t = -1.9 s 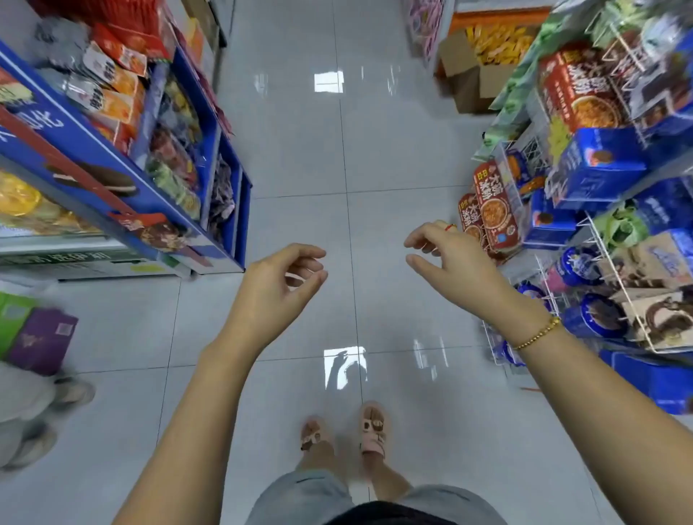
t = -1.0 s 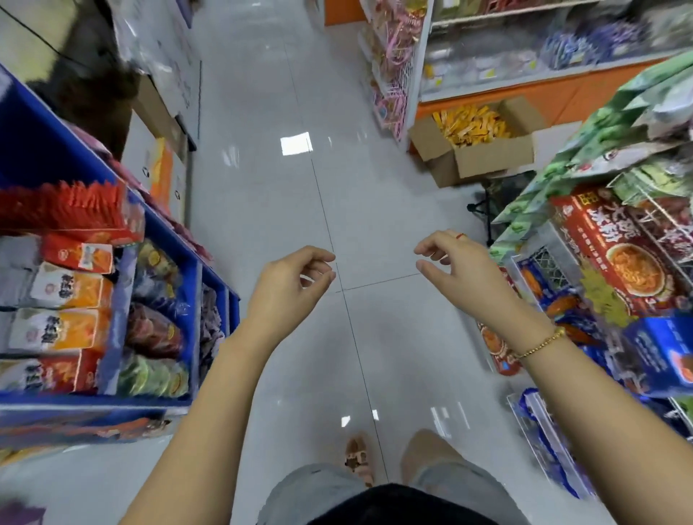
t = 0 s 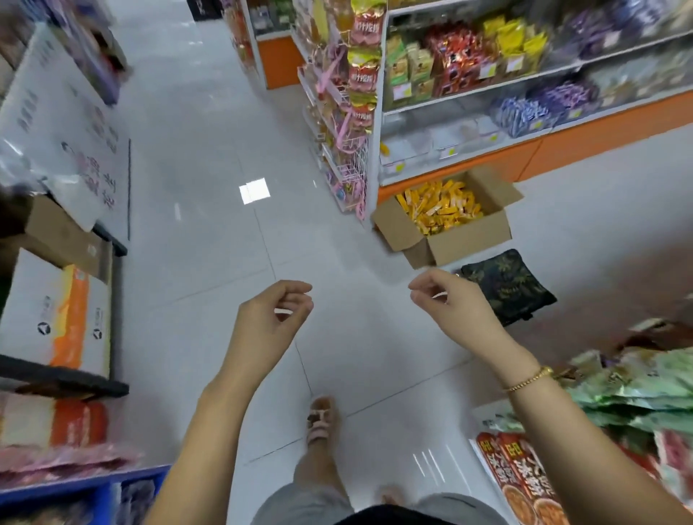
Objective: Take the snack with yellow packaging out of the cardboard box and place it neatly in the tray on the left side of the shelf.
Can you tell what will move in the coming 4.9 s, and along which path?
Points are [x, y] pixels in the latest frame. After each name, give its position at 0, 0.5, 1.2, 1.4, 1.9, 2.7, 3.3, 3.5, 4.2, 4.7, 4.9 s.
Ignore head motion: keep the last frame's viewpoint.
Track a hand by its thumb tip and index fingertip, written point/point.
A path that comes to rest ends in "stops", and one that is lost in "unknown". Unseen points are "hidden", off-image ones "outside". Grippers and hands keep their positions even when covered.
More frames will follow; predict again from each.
left hand: [308, 300]/[314, 290] [331, 172]/[339, 167] [466, 106]/[473, 102] [481, 103]/[491, 95] [493, 90]/[500, 84] [484, 94]/[483, 94] [457, 180]/[456, 182] [450, 199]/[447, 201] [435, 208]/[431, 204] [445, 203]/[437, 200] [444, 206]/[435, 203]
right hand: [413, 290]/[408, 288] [445, 180]/[442, 180] [547, 134]/[544, 132] [553, 120]/[549, 120] [551, 98]/[548, 97] [527, 93]/[524, 93] [495, 166]/[490, 167] [494, 177]/[490, 175] [476, 187]/[472, 179] [443, 189]/[439, 182] [439, 193]/[437, 187]

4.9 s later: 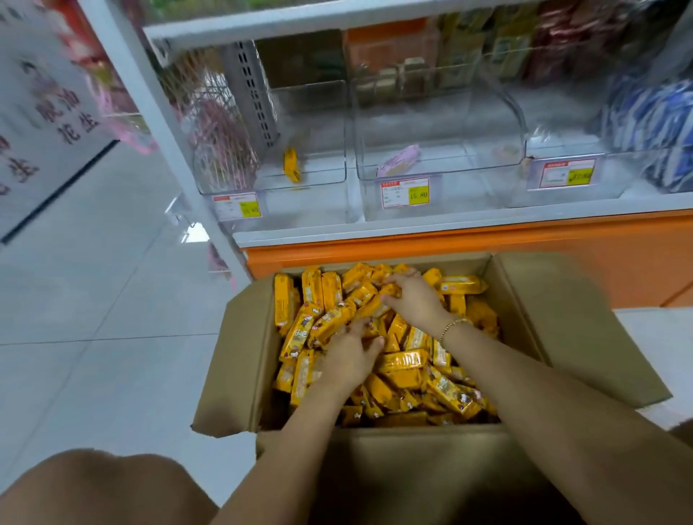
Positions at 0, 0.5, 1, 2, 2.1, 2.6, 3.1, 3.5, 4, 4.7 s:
yellow snack packet: [291, 165] [291, 165] [291, 165] [291, 165] [291, 165] [291, 165] [291, 165] [267, 170] [250, 187] [260, 176]
pair of yellow snack packets: hidden [417, 308] [439, 294] [243, 159] [226, 133] [285, 138] [292, 159] [284, 131] stops
left hand: [382, 337]/[369, 320] [361, 321]/[348, 332] [378, 317]/[369, 319] [289, 190]/[292, 189] [285, 176]/[287, 169] [248, 191]/[252, 181] [253, 197]/[259, 185] [253, 197]/[259, 187] [253, 196]/[260, 185] [252, 191]/[262, 184]
right hand: [381, 297]/[386, 280] [424, 320]/[424, 304] [433, 308]/[431, 281] [273, 232]/[294, 172] [268, 211]/[284, 157] [296, 156]/[318, 143] [289, 154]/[301, 154] [262, 171]/[282, 165] [246, 196]/[242, 176] [259, 159]/[261, 154]

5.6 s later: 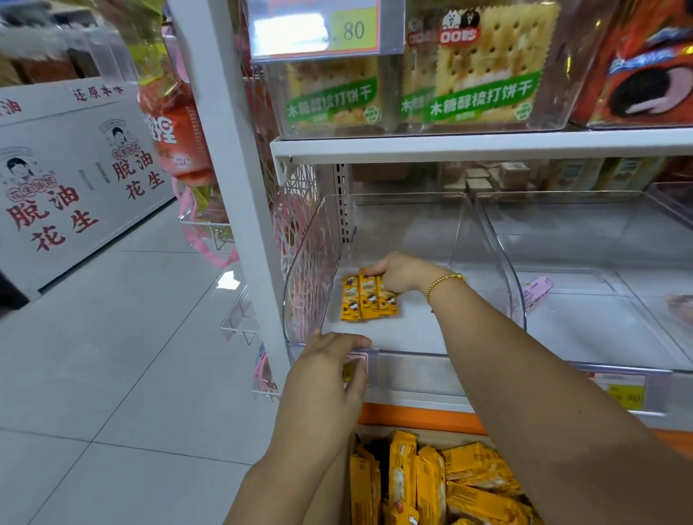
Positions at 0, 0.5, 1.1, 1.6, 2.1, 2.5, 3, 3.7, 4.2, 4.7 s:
yellow snack packet: [351, 298] [339, 300] [335, 279] stops
pair of yellow snack packets: [378, 297] [358, 303] [355, 285] [361, 281] stops
pair of yellow snack packets: hidden hidden hidden [408, 483] [389, 462] [407, 484] [438, 516] [422, 464] [390, 267] [392, 277]
left hand: [362, 359]/[377, 337] [362, 358]/[377, 336] [349, 353]/[363, 346] outside/[347, 510] outside [379, 507]/outside outside/[431, 484] [404, 454]/[397, 397] [341, 363]/[349, 330] [357, 368]/[352, 311]
right hand: [384, 280]/[368, 272] [341, 309]/[334, 280] [352, 263]/[359, 272] [405, 459]/[413, 446] [381, 477]/[401, 457] [402, 493]/[412, 458] outside/[444, 523] outside/[440, 453] [383, 277]/[403, 261] [380, 271]/[403, 259]

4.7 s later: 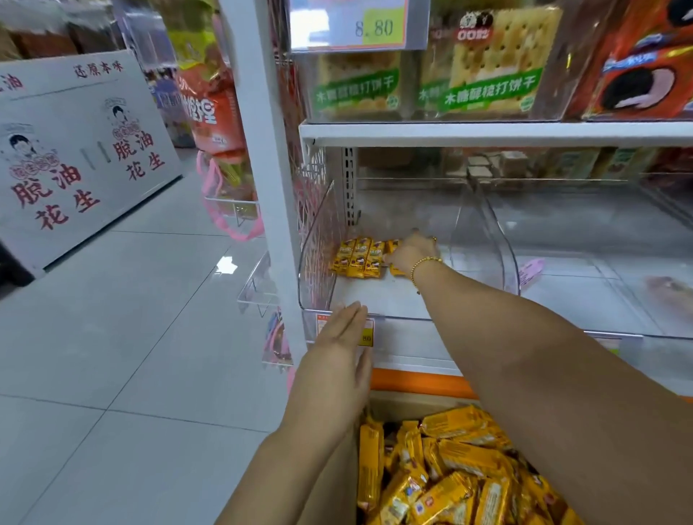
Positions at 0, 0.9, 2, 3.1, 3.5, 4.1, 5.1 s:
pair of yellow snack packets: hidden hidden [464, 487] [438, 357] [383, 272] [417, 243] [435, 264]
left hand: [370, 330]/[366, 281] [338, 463]/[338, 449] [403, 509]/[385, 506] [450, 371]/[439, 346] [394, 289]/[392, 278] [370, 306]/[372, 303] [364, 389]/[358, 412]
right hand: [385, 252]/[407, 240] [391, 463]/[396, 439] [482, 488]/[482, 455] [465, 365]/[476, 350] [381, 318]/[405, 257] [401, 247]/[436, 236] [381, 333]/[403, 352]

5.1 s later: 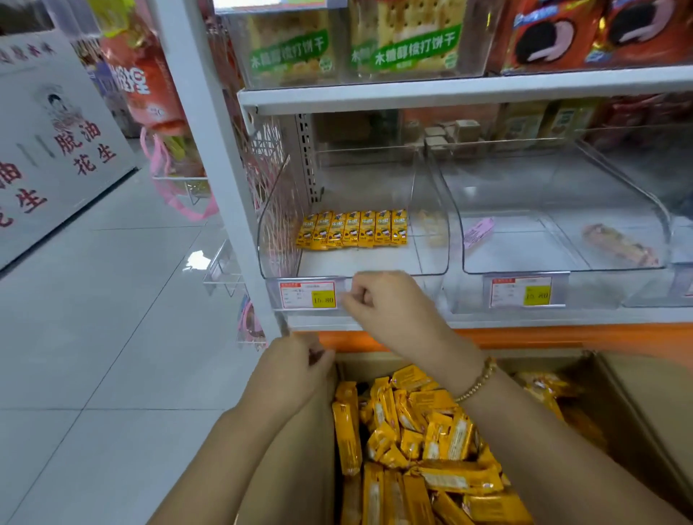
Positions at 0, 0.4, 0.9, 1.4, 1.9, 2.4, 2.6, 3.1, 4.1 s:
pair of yellow snack packets: [348, 431] [348, 431] [377, 403] [419, 384] [430, 376] [455, 362] [446, 355] [445, 357] [364, 230]
left hand: [330, 348]/[324, 368] [322, 460]/[317, 450] [384, 436]/[373, 406] [418, 402]/[398, 379] [453, 410]/[416, 364] [439, 375]/[431, 332] [418, 370]/[409, 355] [430, 378]/[419, 342] [304, 291]/[310, 280]
right hand: [339, 292]/[361, 309] [335, 440]/[353, 377] [370, 434]/[364, 365] [440, 382]/[415, 341] [445, 397]/[439, 358] [473, 345]/[463, 337] [474, 343]/[456, 345] [465, 350]/[475, 300] [379, 254]/[393, 218]

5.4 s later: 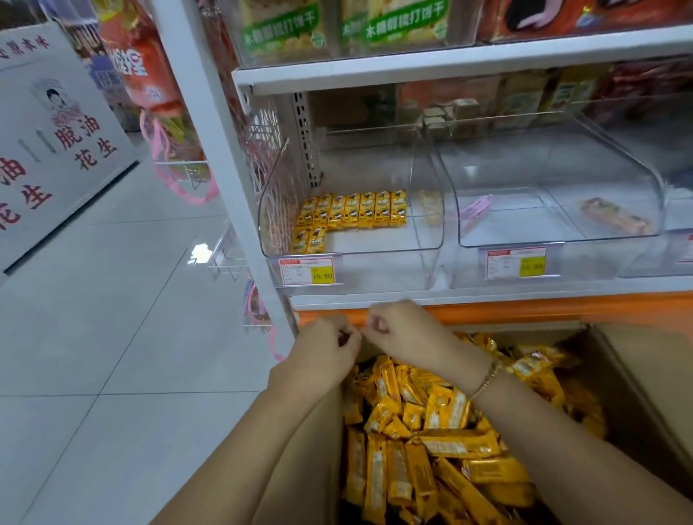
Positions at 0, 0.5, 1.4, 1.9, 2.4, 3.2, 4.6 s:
pair of yellow snack packets: hidden hidden [373, 400] [386, 390] [390, 310] [401, 288] [337, 240]
left hand: [357, 335]/[361, 347] [332, 389]/[329, 392] [337, 404]/[331, 405] [347, 391]/[334, 410] [386, 326]/[401, 317] [413, 308]/[413, 282] [308, 288]/[306, 260]
right hand: [360, 330]/[369, 337] [377, 424]/[395, 392] [363, 397]/[372, 377] [390, 390]/[388, 364] [429, 338]/[411, 314] [432, 310]/[427, 273] [323, 221]/[346, 230]

